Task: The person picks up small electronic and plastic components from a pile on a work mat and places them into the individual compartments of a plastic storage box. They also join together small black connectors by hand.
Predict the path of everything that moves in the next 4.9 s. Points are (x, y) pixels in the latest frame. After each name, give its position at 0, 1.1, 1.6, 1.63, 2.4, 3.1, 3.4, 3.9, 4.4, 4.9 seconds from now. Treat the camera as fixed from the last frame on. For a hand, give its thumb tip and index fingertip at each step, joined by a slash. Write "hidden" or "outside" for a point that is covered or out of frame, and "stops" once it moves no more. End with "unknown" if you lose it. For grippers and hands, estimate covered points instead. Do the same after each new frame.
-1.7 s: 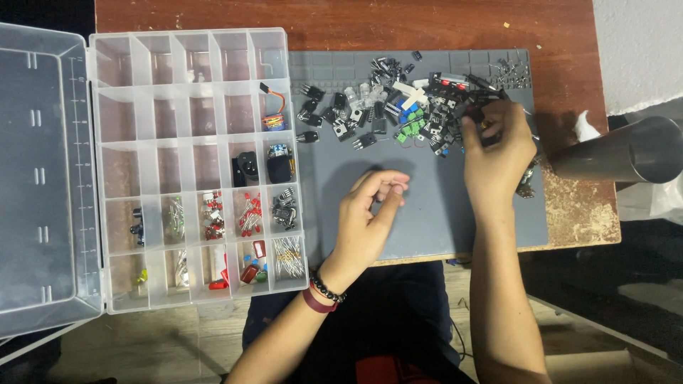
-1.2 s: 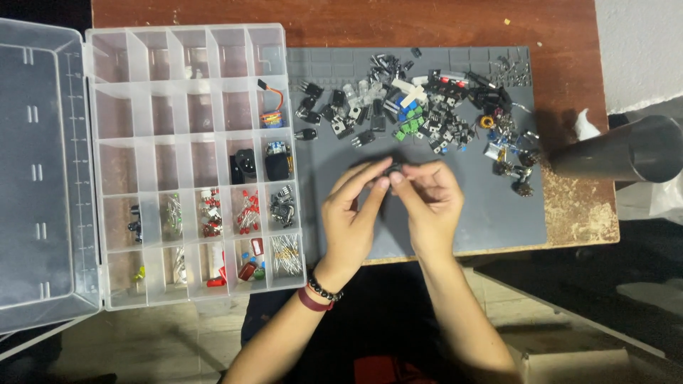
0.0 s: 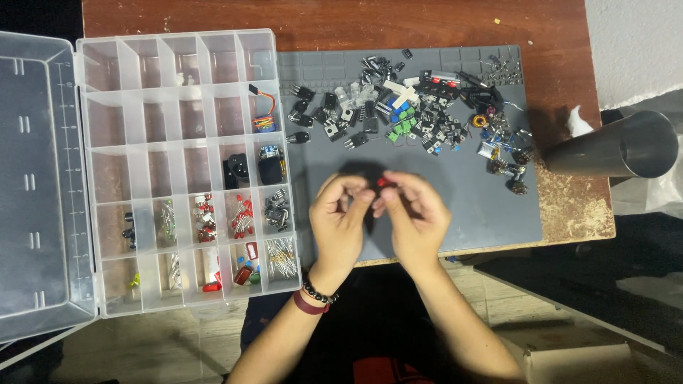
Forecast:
black rocker switch with red button: (380, 185) (384, 173) (389, 178) (389, 176) (380, 169) (396, 184) (389, 186) (390, 175) (389, 175) (384, 178)
left hand: (373, 185)/(368, 184) (370, 178)/(368, 163) (382, 184)/(381, 164) (381, 184)/(379, 163) (357, 175)/(365, 156) (399, 193)/(389, 165) (393, 191)/(373, 185) (376, 180)/(372, 163) (377, 182)/(380, 160) (371, 178)/(369, 166)
right hand: (385, 189)/(386, 176) (383, 182)/(399, 167) (407, 175)/(388, 172) (408, 175)/(389, 174) (375, 181)/(385, 158) (413, 171)/(394, 198) (406, 173)/(388, 181) (388, 181)/(392, 162) (387, 183)/(396, 165) (386, 183)/(382, 168)

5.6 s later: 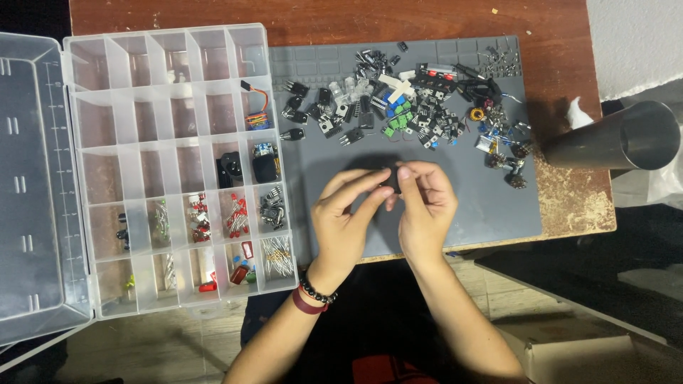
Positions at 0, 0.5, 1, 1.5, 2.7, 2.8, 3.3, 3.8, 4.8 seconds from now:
black rocker switch with red button: (394, 178) (382, 179) (388, 179) (386, 186) (378, 179) (380, 170) (171, 173) (178, 175) (189, 178)
black speaker terminal strip with red tabs: (437, 73) (437, 73) (437, 73) (437, 73) (437, 73) (437, 73) (437, 73) (437, 73) (421, 75)
left hand: (389, 188)/(383, 169) (372, 183)/(369, 179) (384, 188)/(385, 159) (379, 181)/(378, 183) (360, 178)/(358, 157) (345, 176)/(353, 157) (362, 172)/(366, 164) (366, 171)/(366, 162) (367, 180)/(372, 172)
right hand: (403, 171)/(400, 166) (381, 184)/(383, 162) (401, 172)/(411, 163) (399, 175)/(389, 174) (381, 184)/(395, 156) (380, 175)/(396, 153) (170, 179)/(164, 162) (192, 174)/(197, 172) (415, 91)/(417, 73)

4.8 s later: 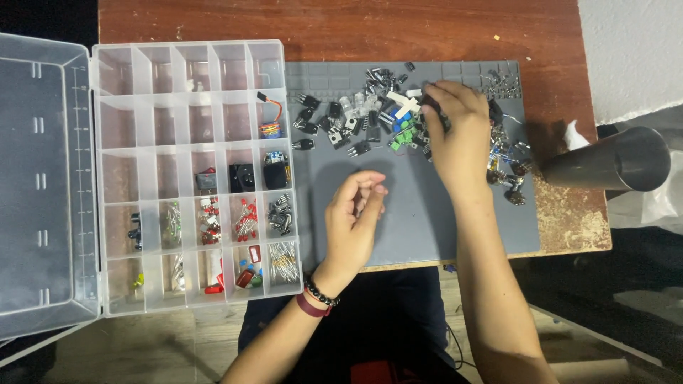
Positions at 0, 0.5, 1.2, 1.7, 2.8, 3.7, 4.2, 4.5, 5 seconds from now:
black speaker terminal strip with red tabs: (430, 91) (442, 132) (389, 178) (382, 175) (386, 177) (377, 175) (384, 176) (389, 178) (379, 176)
left hand: (378, 187)/(383, 179) (376, 183)/(373, 162) (392, 188)/(389, 165) (377, 183)/(376, 168) (378, 182)/(379, 166) (362, 176)/(367, 166) (380, 186)/(378, 168) (386, 185)/(386, 169) (376, 181)/(372, 165)
right hand: (425, 105)/(428, 88) (455, 131)/(463, 124) (399, 172)/(404, 154) (393, 173)/(401, 163) (406, 176)/(398, 167) (389, 180)/(392, 161) (399, 178)/(398, 158) (403, 178)/(399, 169) (385, 188)/(393, 166)

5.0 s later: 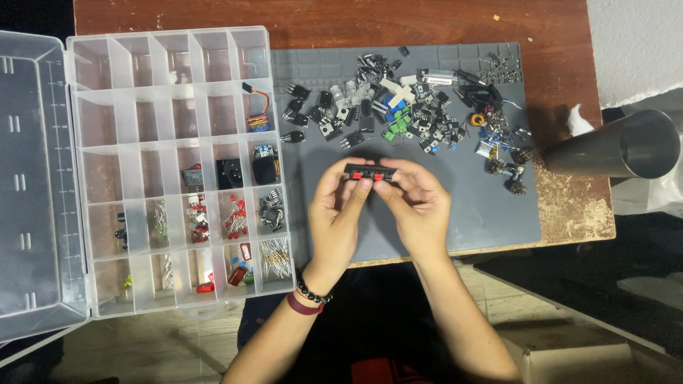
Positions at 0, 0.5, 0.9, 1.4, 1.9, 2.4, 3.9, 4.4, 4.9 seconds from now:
black speaker terminal strip with red tabs: (370, 172) (375, 173) (380, 174) (378, 176) (382, 172) (380, 174) (363, 157) (361, 162) (360, 162)
left hand: (366, 178)/(361, 161) (365, 180)/(365, 164) (371, 181)/(375, 165) (368, 179)/(372, 167) (374, 181)/(373, 162) (375, 183)/(373, 165) (358, 181)/(351, 157) stops
right hand: (376, 184)/(384, 160) (379, 183)/(389, 160) (398, 173)/(390, 163) (380, 186)/(390, 166) (389, 177)/(395, 153) (387, 178)/(388, 165) (362, 179)/(372, 156) (360, 185)/(368, 165) (361, 182)/(370, 164)

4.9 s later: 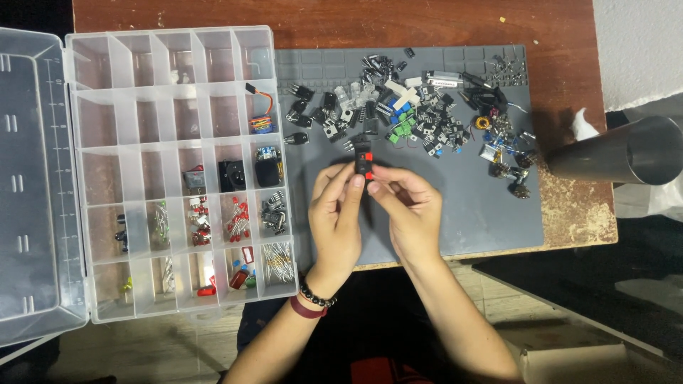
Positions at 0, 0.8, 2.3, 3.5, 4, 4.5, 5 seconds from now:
black speaker terminal strip with red tabs: (364, 163) (365, 167) (377, 171) (375, 166) (374, 172) (366, 178) (372, 177)
left hand: (357, 178)/(358, 159) (363, 182)/(356, 166) (379, 187)/(365, 163) (360, 181)/(362, 160) (357, 183)/(361, 164) (348, 186)/(343, 165) (354, 182)/(355, 165)
right hand: (364, 183)/(373, 165) (369, 182)/(374, 163) (385, 179)/(384, 162) (402, 170)/(400, 145) (392, 175)/(394, 158) (378, 184)/(384, 169) (386, 177)/(388, 164)

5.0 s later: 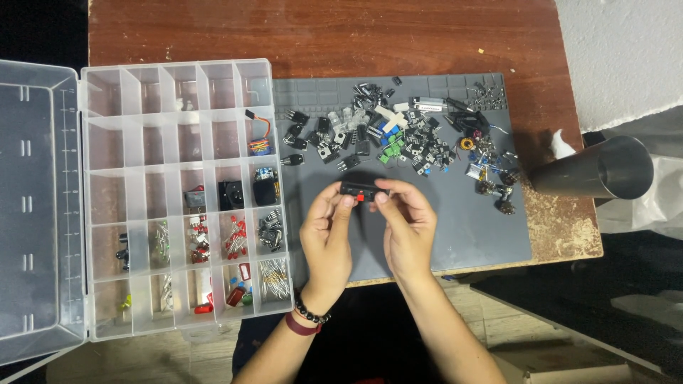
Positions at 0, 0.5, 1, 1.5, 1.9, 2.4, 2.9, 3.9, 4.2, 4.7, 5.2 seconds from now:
black speaker terminal strip with red tabs: (364, 192) (362, 190) (357, 190) (356, 190) (357, 192) (356, 190) (344, 189) (370, 182) (372, 181) (366, 184) (362, 192)
left hand: (346, 197)/(348, 182) (365, 201)/(349, 178) (357, 199)/(342, 176) (369, 206)/(343, 173) (368, 203)/(352, 178) (369, 202)/(352, 176) (341, 193)/(337, 170) (363, 198)/(362, 179) (371, 199)/(367, 178) (363, 198)/(359, 181) (358, 198)/(356, 191)
right hand: (377, 192)/(379, 180) (376, 192)/(379, 177) (375, 190)/(375, 178) (374, 187)/(374, 175) (374, 193)/(373, 182) (371, 194)/(370, 177) (352, 201)/(356, 183) (380, 189)/(374, 174) (379, 187)/(374, 170) (373, 191)/(368, 175) (370, 195)/(358, 183)

